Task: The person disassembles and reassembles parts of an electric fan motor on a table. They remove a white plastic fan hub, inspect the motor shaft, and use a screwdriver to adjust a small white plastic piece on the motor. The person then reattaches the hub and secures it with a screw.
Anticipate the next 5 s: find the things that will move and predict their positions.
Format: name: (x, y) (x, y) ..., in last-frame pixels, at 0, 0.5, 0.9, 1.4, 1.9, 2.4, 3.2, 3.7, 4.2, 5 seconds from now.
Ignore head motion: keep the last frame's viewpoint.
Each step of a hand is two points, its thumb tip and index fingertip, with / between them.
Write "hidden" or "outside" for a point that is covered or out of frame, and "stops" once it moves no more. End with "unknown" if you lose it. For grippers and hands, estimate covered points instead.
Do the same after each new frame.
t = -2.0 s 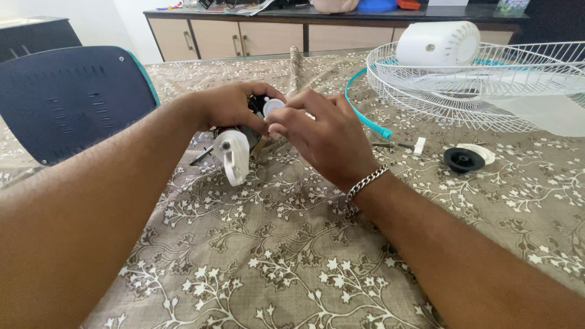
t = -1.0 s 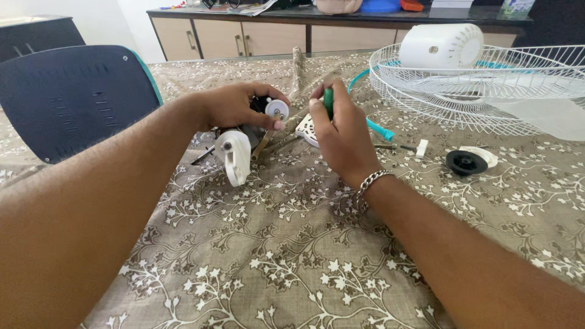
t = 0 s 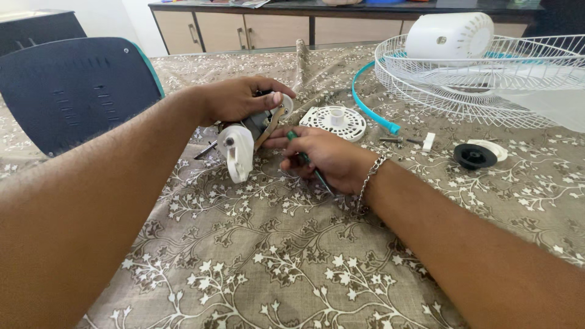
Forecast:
green-handled screwdriver: (308, 163) (303, 162) (312, 163) (382, 131) (368, 113) (366, 122) (370, 126) stops
left hand: (280, 98)/(292, 98) (282, 94)/(293, 100) (285, 102)/(290, 98) (276, 140)/(293, 107) (272, 152)/(304, 128) (274, 164)/(312, 107) (198, 105)/(190, 107) (205, 126)/(193, 111) (202, 120)/(195, 110) (204, 116)/(198, 111)
right hand: (284, 152)/(268, 143) (278, 151)/(263, 144) (287, 151)/(270, 140) (379, 113)/(386, 83) (365, 123)/(360, 110) (363, 128)/(353, 117) (298, 139)/(307, 118) (300, 145)/(307, 129) (300, 152)/(306, 146) (299, 154)/(305, 147)

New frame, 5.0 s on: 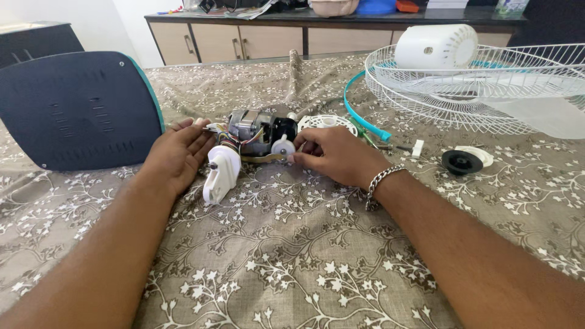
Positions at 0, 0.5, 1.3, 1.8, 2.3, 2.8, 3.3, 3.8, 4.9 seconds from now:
fan motor with white bracket: (253, 133) (253, 133) (251, 133) (255, 133) (256, 132) (263, 137) (261, 65) (262, 93) hidden
white perforated round fan hub plate: (326, 124) (326, 124) (326, 124) (326, 124) (326, 124) (326, 124) (317, 129) (321, 131) (280, 140)
left hand: (199, 125)/(192, 120) (202, 134)/(193, 120) (211, 135)/(194, 126) (206, 127)/(215, 130) (208, 97)/(219, 120) (262, 114)/(246, 141) (274, 94)/(232, 17) (262, 124)/(252, 64) (271, 136)/(255, 100)
right hand: (293, 160)/(299, 153) (305, 141)/(314, 142) (324, 128)/(322, 121) (316, 120)/(325, 121) (292, 143)/(303, 129) (293, 144)/(304, 136) (320, 140)/(323, 116) (324, 132)/(333, 127) (278, 150)/(271, 122)

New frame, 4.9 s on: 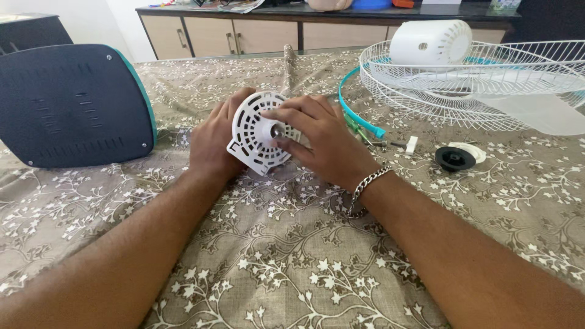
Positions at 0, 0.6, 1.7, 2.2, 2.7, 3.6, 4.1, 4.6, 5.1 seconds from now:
white perforated round fan hub plate: (265, 132) (265, 130) (262, 116) (266, 114) (265, 117) (252, 111) (260, 104) (264, 109) (262, 113)
left hand: (265, 131)/(249, 94) (251, 140)/(244, 102) (275, 136)/(258, 93) (268, 133)/(257, 108) (257, 127)/(256, 110) (245, 111)/(251, 103) (269, 105)/(272, 91) (267, 113)/(255, 103) (263, 119)/(261, 110)
right hand: (271, 145)/(264, 117) (277, 135)/(278, 128) (275, 123)/(268, 112) (266, 115)/(270, 104) (258, 127)/(260, 108) (267, 142)/(282, 71) (273, 145)/(287, 88) (269, 146)/(284, 93) (268, 149)/(287, 84)

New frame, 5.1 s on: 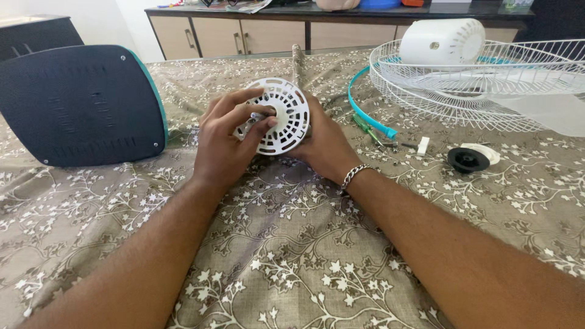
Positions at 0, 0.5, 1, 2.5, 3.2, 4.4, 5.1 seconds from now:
white perforated round fan hub plate: (272, 116) (272, 113) (271, 116) (272, 113) (271, 115) (267, 117) (272, 104)
left hand: (272, 122)/(270, 113) (271, 121)/(269, 112) (272, 122)/(262, 114) (271, 120)/(262, 111) (270, 116)/(265, 112) (264, 122)/(264, 116) (270, 105)/(266, 95)
right hand: (276, 151)/(295, 86) (269, 161)/(300, 78) (271, 164)/(297, 89) (271, 160)/(296, 82) (273, 161)/(294, 82) (271, 163)/(297, 91) (265, 149)/(301, 87)

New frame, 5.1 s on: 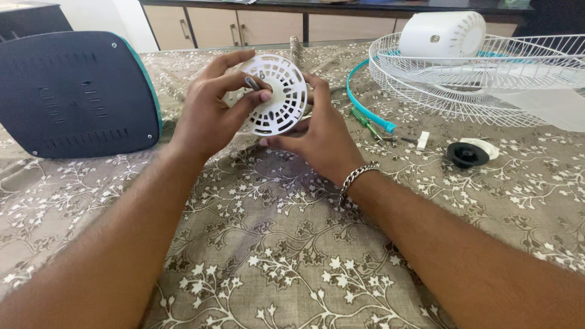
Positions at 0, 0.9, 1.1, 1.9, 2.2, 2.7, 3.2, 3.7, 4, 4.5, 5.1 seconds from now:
white perforated round fan hub plate: (270, 95) (269, 105) stops
left hand: (268, 96)/(264, 85) (266, 107)/(262, 99) (267, 108)/(263, 100) (270, 110)/(264, 102) stops
right hand: (263, 141)/(300, 77) (264, 154)/(296, 70) (267, 151)/(297, 70) (272, 153)/(296, 69) (272, 152)/(296, 70) (265, 155)/(300, 72) (265, 138)/(300, 59) (358, 106)/(367, 102) (386, 143)/(397, 139) (390, 139)/(394, 137) (387, 149)/(407, 145)

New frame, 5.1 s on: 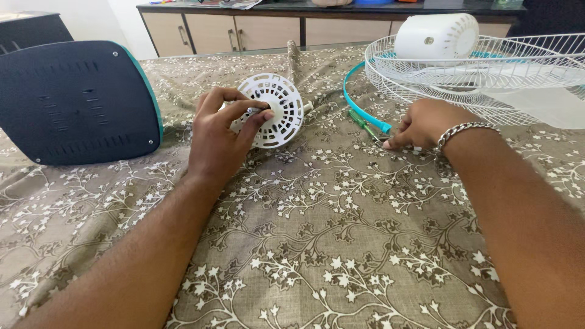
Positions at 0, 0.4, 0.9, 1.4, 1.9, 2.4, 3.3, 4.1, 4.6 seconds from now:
small metal screw: hidden (393, 144) (337, 95) (287, 109) (285, 107) (281, 99) (280, 100) stops
right hand: (385, 150)/(404, 145) (393, 148)/(418, 151) (333, 87)/(337, 98) (292, 110)/(286, 108) (293, 107)/(289, 106) (286, 101)/(289, 101) (284, 104)/(287, 102) (284, 107)/(287, 102) (283, 108)/(292, 107)

